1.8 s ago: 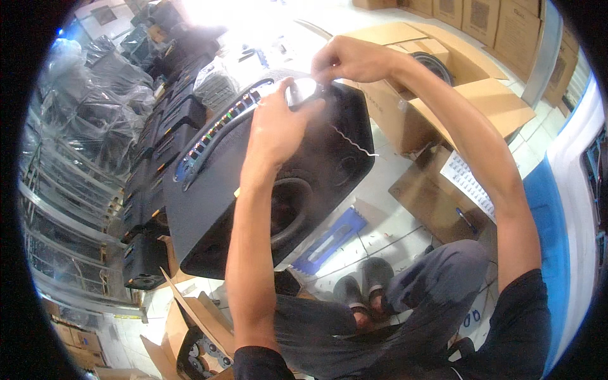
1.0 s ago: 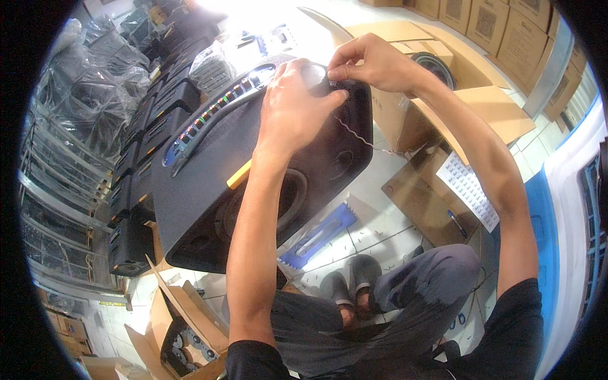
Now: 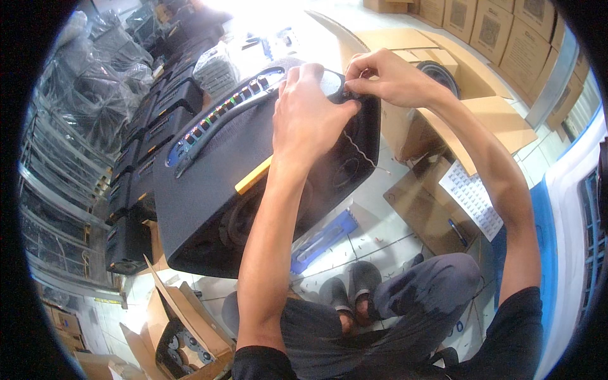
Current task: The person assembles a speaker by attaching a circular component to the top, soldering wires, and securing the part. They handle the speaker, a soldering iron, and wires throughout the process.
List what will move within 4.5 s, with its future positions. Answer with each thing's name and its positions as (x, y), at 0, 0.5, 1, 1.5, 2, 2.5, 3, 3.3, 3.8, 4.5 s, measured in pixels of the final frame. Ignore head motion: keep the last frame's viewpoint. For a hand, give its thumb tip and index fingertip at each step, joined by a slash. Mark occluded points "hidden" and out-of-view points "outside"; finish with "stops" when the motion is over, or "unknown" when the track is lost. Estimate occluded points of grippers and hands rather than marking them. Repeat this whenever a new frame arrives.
right hand: (351, 87)/(351, 87) (361, 93)/(362, 88) (364, 95)/(352, 87) (366, 91)/(357, 85) (363, 90)/(365, 87) (356, 83)/(365, 87) (370, 85)/(359, 82) (372, 85)/(355, 86) (364, 84)/(356, 83) (363, 85)/(358, 85)

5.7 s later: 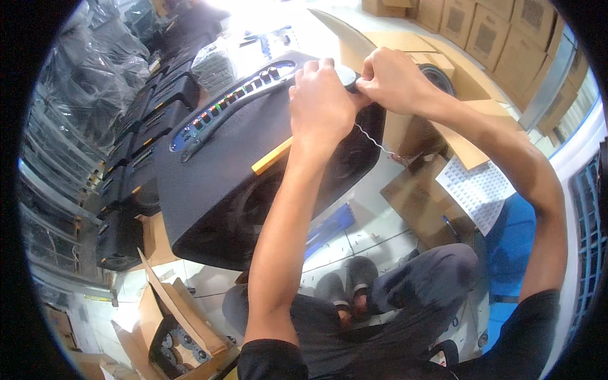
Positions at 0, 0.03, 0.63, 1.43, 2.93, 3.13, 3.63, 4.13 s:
round silver and black tweeter: (346, 78) (346, 78) (330, 76) (329, 79) (321, 80) stops
twisted speaker wire: (371, 139) (371, 139) (371, 139) (341, 119) (339, 117) (343, 116) stops
left hand: (360, 95)/(326, 62) (361, 94)/(326, 60) (338, 90)/(317, 61) (310, 80)/(311, 61) (321, 110)/(337, 93) (329, 137)/(339, 102) (344, 112)/(311, 93) (329, 109)/(308, 94)
right hand: (362, 81)/(369, 80) (362, 81)/(369, 81) (373, 93)/(377, 84) (361, 126)/(346, 120) (337, 105)/(340, 108) (342, 105)/(342, 106) (334, 96)/(328, 94) (334, 103)/(326, 99)

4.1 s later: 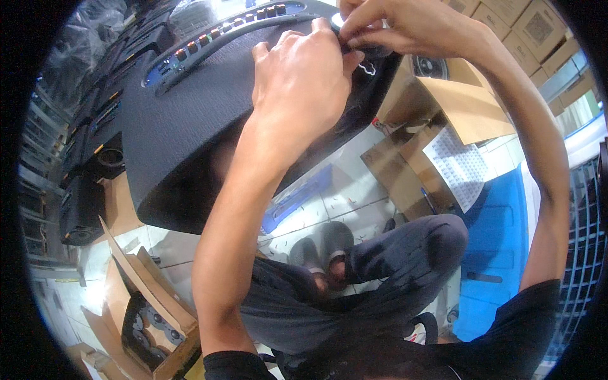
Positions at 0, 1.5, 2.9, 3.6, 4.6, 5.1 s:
left hand: (349, 54)/(324, 36) (338, 64)/(325, 39) (345, 56)/(323, 39) (344, 61)/(323, 35) (345, 59)/(324, 35) (339, 60)/(321, 37)
right hand: (361, 47)/(351, 42) (372, 62)/(368, 48) (362, 47)/(365, 38) (375, 49)/(361, 45) (370, 54)/(360, 36) (363, 51)/(368, 45)

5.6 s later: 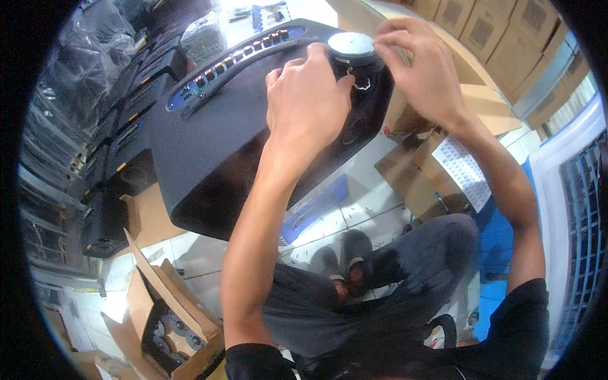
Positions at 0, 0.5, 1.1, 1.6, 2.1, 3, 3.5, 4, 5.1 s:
left hand: (342, 77)/(320, 52) (351, 70)/(328, 71) (337, 72)/(326, 74) (333, 71)/(329, 72) (326, 71)/(324, 68) (323, 70)/(313, 69) (323, 70)/(315, 68) (337, 76)/(332, 67) (332, 67)/(319, 74)
right hand: (381, 50)/(376, 43) (361, 45)/(351, 36) stops

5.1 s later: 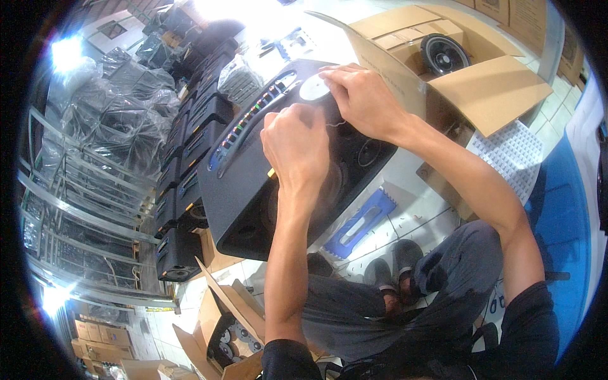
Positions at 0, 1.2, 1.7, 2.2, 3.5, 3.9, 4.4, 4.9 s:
left hand: (314, 111)/(309, 118) (337, 94)/(300, 75) (335, 103)/(309, 74) (335, 101)/(309, 74) outside outside (240, 316)/(252, 313) (327, 304)/(327, 304)
right hand: (330, 82)/(325, 76) (358, 80)/(358, 70) (350, 85)/(355, 81) (362, 76)/(366, 73) (421, 192)/(414, 172) (423, 188)/(415, 173) (435, 169)/(430, 160) (449, 175)/(444, 165)

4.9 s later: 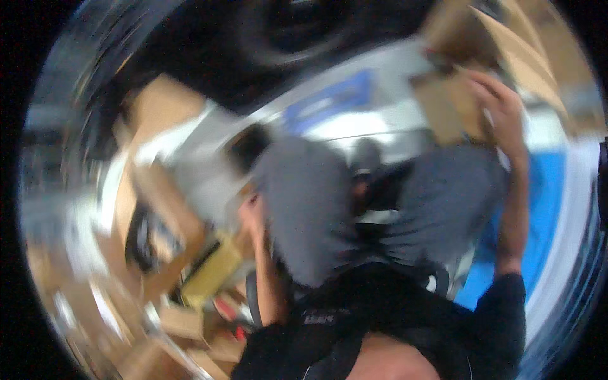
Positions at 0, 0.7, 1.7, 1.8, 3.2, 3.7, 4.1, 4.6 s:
silver solder wire: hidden hidden (388, 95) (395, 96) (376, 78) (344, 83) stops
cordless drill: hidden (422, 173) (422, 173) (422, 173) (422, 173) (422, 173) (411, 176) (401, 177)
left hand: (262, 193)/(260, 194) (276, 161)/(274, 156) (373, 91)/(373, 89) (382, 92)/(382, 89) (348, 66)/(357, 69) (332, 69)/(335, 71) (331, 72)/(332, 73) (336, 74)/(338, 75)
right hand: (474, 90)/(468, 79) (445, 210)/(441, 208) (407, 123)/(401, 117) (407, 119)/(401, 113) (412, 95)/(401, 89) (419, 205)/(422, 196) (411, 208)/(412, 204) (408, 211)/(411, 210)

